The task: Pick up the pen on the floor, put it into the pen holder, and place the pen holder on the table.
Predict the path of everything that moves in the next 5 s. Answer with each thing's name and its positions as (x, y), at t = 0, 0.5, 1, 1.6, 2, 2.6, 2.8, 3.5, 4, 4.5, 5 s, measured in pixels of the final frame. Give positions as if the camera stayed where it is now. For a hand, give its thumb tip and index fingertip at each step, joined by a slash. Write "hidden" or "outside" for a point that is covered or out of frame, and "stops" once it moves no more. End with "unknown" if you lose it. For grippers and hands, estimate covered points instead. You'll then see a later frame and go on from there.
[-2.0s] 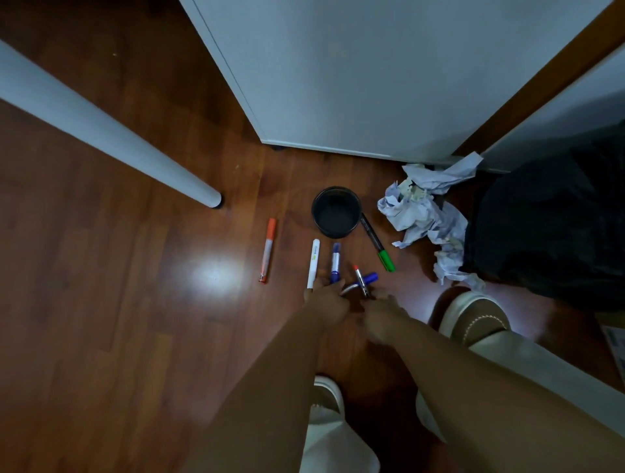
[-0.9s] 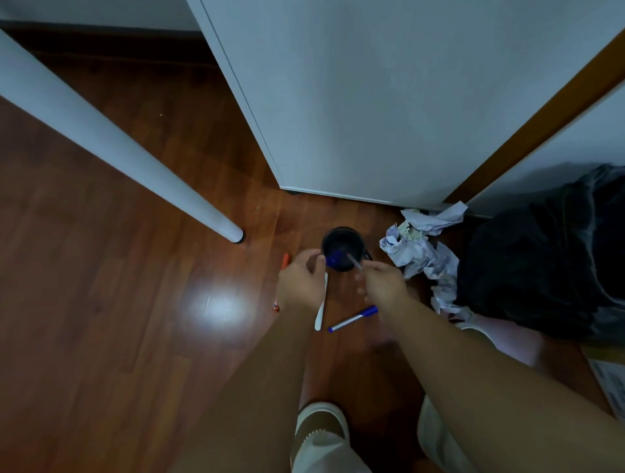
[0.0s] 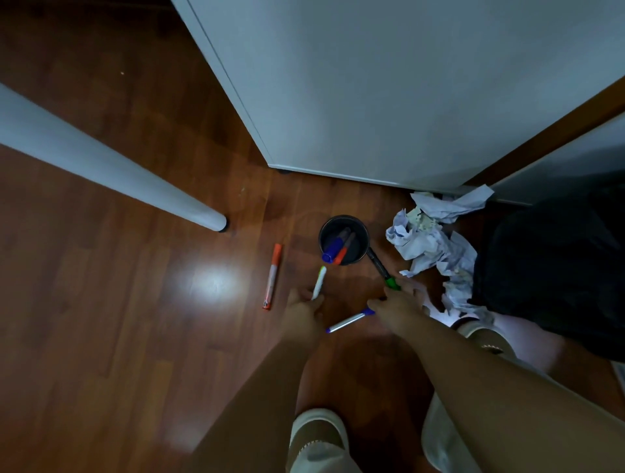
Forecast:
black mesh pen holder: (344, 240) (344, 240) (344, 240) (344, 240) (344, 240) (344, 240) (344, 240) (350, 240) (352, 285) (349, 284) (388, 312)
thick blue marker: (334, 248) (334, 248) (334, 248) (334, 248) (334, 248) (334, 248) (334, 248) (334, 248) (373, 317) (363, 306) (401, 316)
thin red-capped pen: (343, 253) (343, 253) (343, 253) (343, 253) (343, 253) (343, 253) (343, 253) (343, 253) (368, 262) (394, 271) (420, 281)
white highlighter with yellow tip: (318, 284) (321, 304) (318, 237) (329, 241) (329, 241) (329, 241) (333, 250) (345, 284) (354, 310) (356, 312) (381, 313)
black marker with green cap: (382, 269) (404, 291) (382, 246) (359, 253) (359, 253) (359, 253) (359, 253) (359, 253) (373, 262) (388, 272) (440, 293)
thick orange-red marker: (272, 277) (272, 277) (273, 269) (274, 263) (284, 272) (323, 223) (328, 229) (342, 245) (365, 296) (342, 302) (357, 320)
thin blue-capped pen: (351, 320) (351, 320) (351, 320) (357, 319) (349, 317) (390, 290) (397, 249) (357, 249) (368, 274) (359, 267) (375, 267)
left hand: (315, 316)/(318, 302) (332, 314)/(335, 305) (327, 235)/(331, 225) (286, 296)/(279, 273) (283, 300)/(289, 291) (341, 227)/(340, 217) (335, 228)/(331, 212) (321, 226)/(333, 237) (346, 268)/(349, 278) (353, 285)/(360, 270) (362, 311)/(378, 276)
right hand: (371, 298)/(384, 286) (409, 281)/(411, 269) (388, 245)/(389, 233) (378, 307)/(371, 296) (381, 341)/(369, 314) (384, 295)/(379, 284) (398, 258)/(392, 248) (377, 234)/(372, 240) (382, 275)/(361, 287) (363, 283)/(351, 291) (389, 355)/(406, 303)

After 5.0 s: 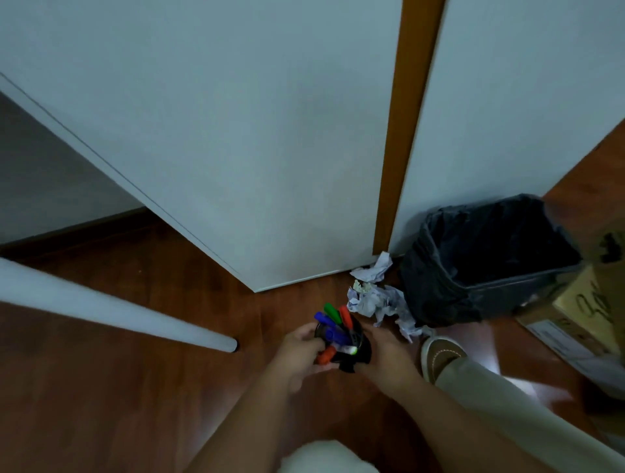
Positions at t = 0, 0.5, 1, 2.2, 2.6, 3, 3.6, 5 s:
black mesh pen holder: (345, 344) (261, 299) hidden outside outside outside outside outside
thick blue marker: (337, 336) (170, 315) hidden outside outside outside outside outside
thin red-capped pen: (346, 317) (280, 217) hidden hidden outside outside outside outside
white highlighter with yellow tip: (345, 348) (291, 287) hidden outside outside outside outside outside
black marker with green cap: (333, 314) (170, 206) hidden outside outside outside outside outside
thick orange-red marker: (327, 355) (229, 301) hidden outside outside outside outside outside
thin blue-capped pen: (325, 321) (218, 221) hidden outside outside outside outside outside
left hand: (326, 347)/(329, 325) (209, 269)/(234, 224) unknown
right hand: (349, 365)/(351, 334) (250, 338)/(282, 234) unknown

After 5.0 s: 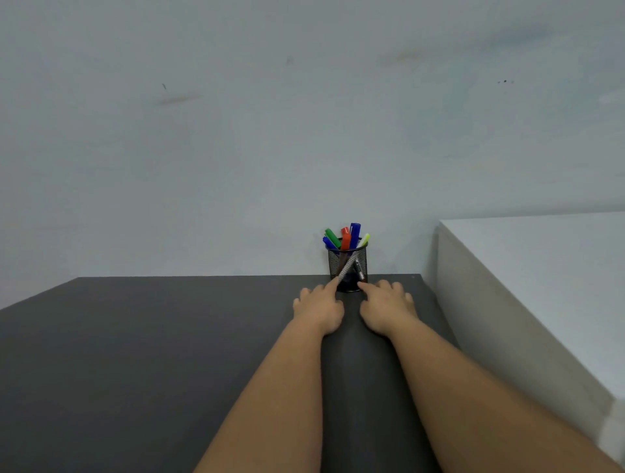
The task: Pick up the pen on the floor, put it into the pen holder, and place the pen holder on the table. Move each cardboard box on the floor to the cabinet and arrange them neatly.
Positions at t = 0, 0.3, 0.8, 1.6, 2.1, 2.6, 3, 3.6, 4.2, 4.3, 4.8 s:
left hand: (338, 299)/(336, 274) (336, 330)/(334, 314) (414, 457)/(404, 411) unknown
right hand: (365, 299)/(360, 279) (378, 333)/(366, 317) outside/(401, 436) unknown

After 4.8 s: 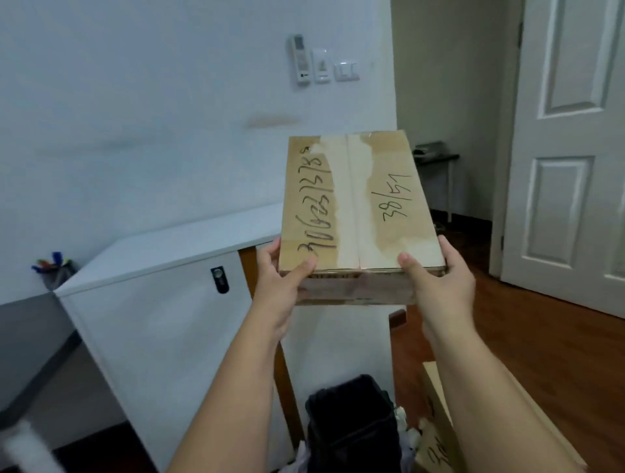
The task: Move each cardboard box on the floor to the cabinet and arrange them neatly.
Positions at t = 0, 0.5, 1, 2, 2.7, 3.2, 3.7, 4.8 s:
cardboard box with pale tape, marked 38/51: (355, 215) (155, 238) (110, 233) (115, 218) (127, 214) stops
cardboard box with plain top: (459, 410) hidden hidden hidden hidden (476, 395) (482, 412) (449, 228)
left hand: (314, 259)/(285, 241) (111, 251)/(78, 237) (90, 267)/(37, 240) (129, 253)/(114, 243) (249, 261)/(237, 243) (435, 358)/(422, 346) (479, 452)/(469, 460) (400, 242)/(394, 242)
right hand: (401, 255)/(438, 234) (218, 232)/(238, 207) (173, 236)/(180, 208) (166, 248)/(174, 231) (279, 274)/(274, 263) (518, 374)/(532, 369) (550, 440)/(579, 456) (511, 238)/(528, 241)

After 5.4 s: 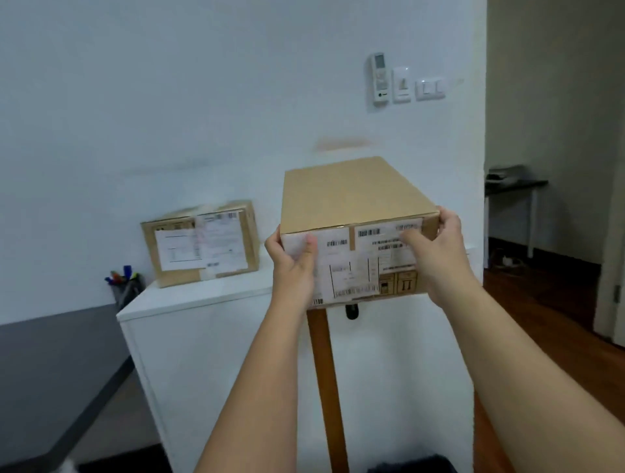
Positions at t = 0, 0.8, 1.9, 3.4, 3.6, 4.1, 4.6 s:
cardboard box with plain top: (356, 232) (292, 230) stops
cardboard box marked 48/57: outside outside outside outside outside outside (532, 212)
left hand: (313, 234)/(288, 226) (269, 260)/(254, 235) (459, 397)/(451, 372) outside outside (586, 363)/(551, 329) (474, 248)/(439, 205)
right hand: (404, 230)/(430, 204) (317, 246)/(341, 210) (544, 403)/(550, 399) outside outside outside (616, 225)/outside

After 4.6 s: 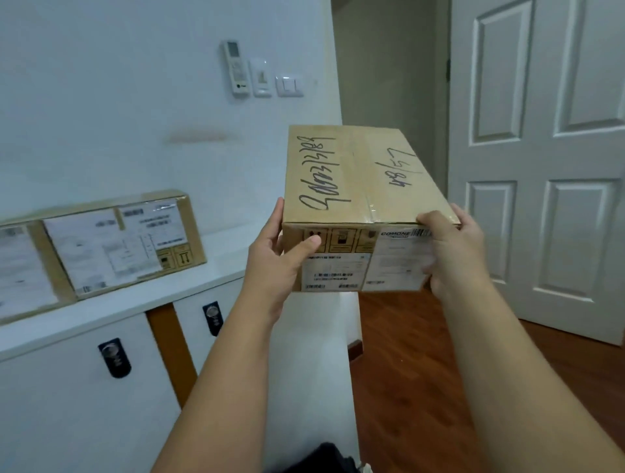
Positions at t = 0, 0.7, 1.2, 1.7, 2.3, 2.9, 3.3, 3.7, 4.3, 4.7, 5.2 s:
cardboard box marked 48/57: (361, 203) (251, 224) (240, 211) (237, 211) (233, 212) stops
cardboard box with shiny tape and faded writing: outside outside outside outside outside outside outside outside outside outside (500, 369)
left hand: (316, 243)/(283, 200) (221, 250)/(192, 210) (226, 253)/(214, 214) (227, 256)/(213, 230) (229, 257)/(212, 240) (331, 326)/(334, 312) (449, 470)/(447, 458) outside outside outside (460, 372)/(434, 351)
right hand: (421, 211)/(440, 198) (293, 216)/(320, 179) (279, 234)/(293, 208) (280, 226)/(283, 218) (268, 226)/(287, 209) (398, 325)/(396, 314) outside outside outside outside (545, 407)/(577, 407)

